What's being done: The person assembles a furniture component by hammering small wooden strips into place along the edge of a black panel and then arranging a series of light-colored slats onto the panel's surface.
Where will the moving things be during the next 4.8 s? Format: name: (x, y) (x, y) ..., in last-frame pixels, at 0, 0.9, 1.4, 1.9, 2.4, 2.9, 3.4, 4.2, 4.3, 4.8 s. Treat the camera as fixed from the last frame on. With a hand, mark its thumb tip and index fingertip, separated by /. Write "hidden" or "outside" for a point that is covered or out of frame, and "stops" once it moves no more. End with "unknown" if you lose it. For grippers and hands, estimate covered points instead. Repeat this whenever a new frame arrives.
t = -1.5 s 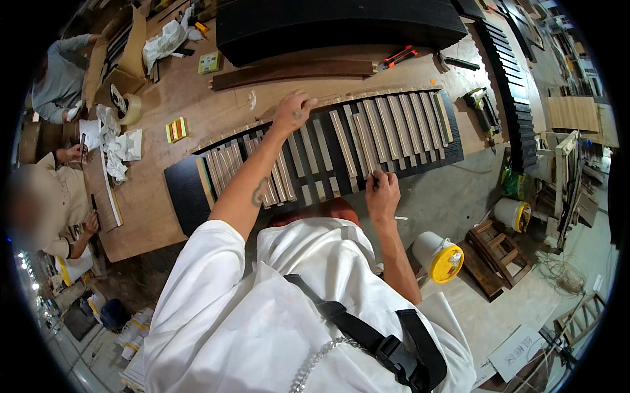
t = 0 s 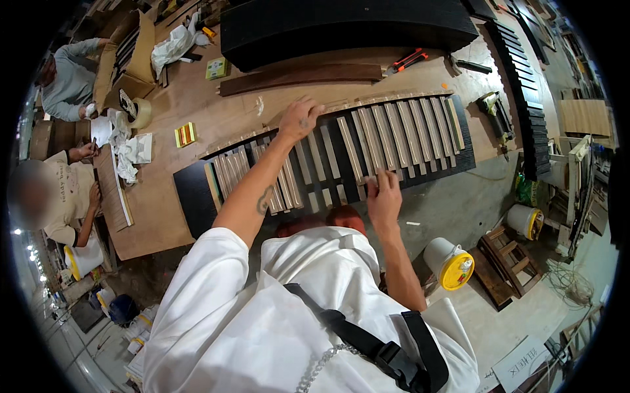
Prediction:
light wooden slat: hidden hidden (295, 163) (305, 157) (346, 176) (332, 157) (330, 150) stops
left hand: (325, 106)/(317, 109) (322, 108)/(315, 112) (279, 113)/(279, 115) (282, 116)/(284, 114) (311, 157)/(312, 134) (281, 140)/(275, 145) (259, 113)/(253, 111) (250, 119)/(249, 120) stops
right hand: (370, 178)/(380, 169) (361, 175)/(366, 171) (310, 201)/(313, 181) (313, 194)/(317, 185) (353, 217)/(358, 208) (337, 196)/(341, 189) (337, 185)/(340, 176) (304, 192)/(307, 180) (300, 193)/(304, 183) (299, 205)/(302, 196)

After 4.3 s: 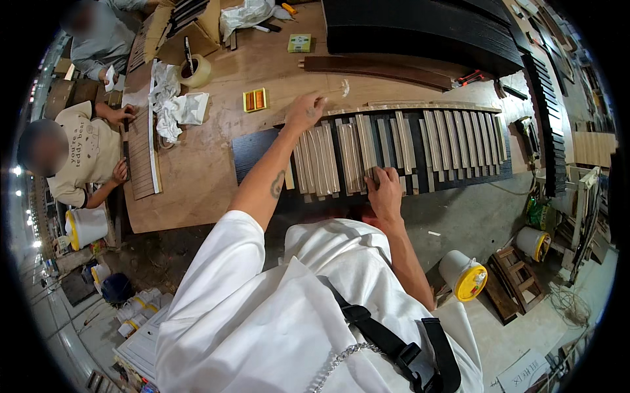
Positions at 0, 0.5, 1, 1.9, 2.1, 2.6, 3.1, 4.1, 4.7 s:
light wooden slat: (366, 144) (369, 148) (368, 149) (379, 152) (378, 148) stops
light wooden slat: (345, 157) (345, 157) (345, 157) (345, 157) (345, 157) (345, 157) (399, 164) (393, 144) (393, 144)
left hand: (326, 100)/(319, 103) (327, 101)/(322, 100) (328, 101)/(323, 100) (327, 102)/(325, 101) (329, 103)/(326, 101) (330, 103)/(327, 102) (327, 102)/(323, 101) (307, 108)/(303, 108) (310, 108)/(308, 109)
right hand: (370, 180)/(375, 171) (368, 191)/(372, 183) (362, 190)/(368, 182) (382, 189)/(388, 186) (383, 182)/(388, 178) (352, 194)/(361, 185) (394, 199)/(400, 196) (344, 194)/(352, 176) (348, 186)/(355, 183)

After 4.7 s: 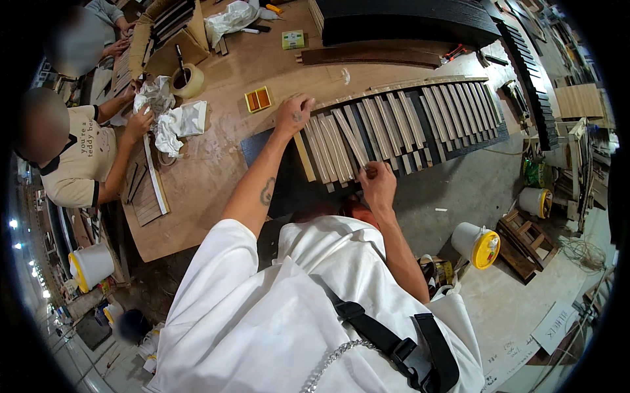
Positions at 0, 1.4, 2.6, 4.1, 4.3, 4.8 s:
left hand: (313, 101)/(310, 102) (315, 100)/(311, 101) (309, 112)/(308, 106) (309, 113)/(309, 105) (308, 113)/(308, 105) (293, 116)/(295, 109)
right hand: (363, 171)/(369, 167) (356, 175)/(359, 165) (363, 178)/(367, 170) (340, 181)/(344, 172) (341, 179)/(345, 172) (335, 180)/(341, 175)

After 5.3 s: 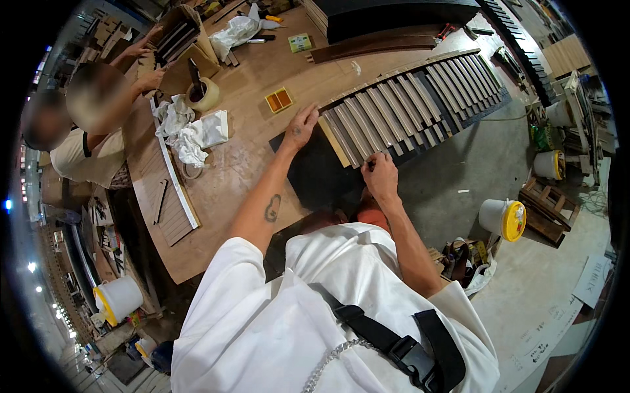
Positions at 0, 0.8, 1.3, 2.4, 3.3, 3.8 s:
left hand: (317, 111)/(314, 103) (320, 114)/(318, 105) (320, 114)/(317, 105) (314, 110)/(316, 105) (314, 108)/(313, 108) (287, 165)/(267, 166)
right hand: (366, 164)/(371, 160) (370, 170)/(376, 165) (364, 164)/(370, 158) (354, 171)/(360, 165) (354, 169)/(361, 168) (472, 136)/(478, 140)

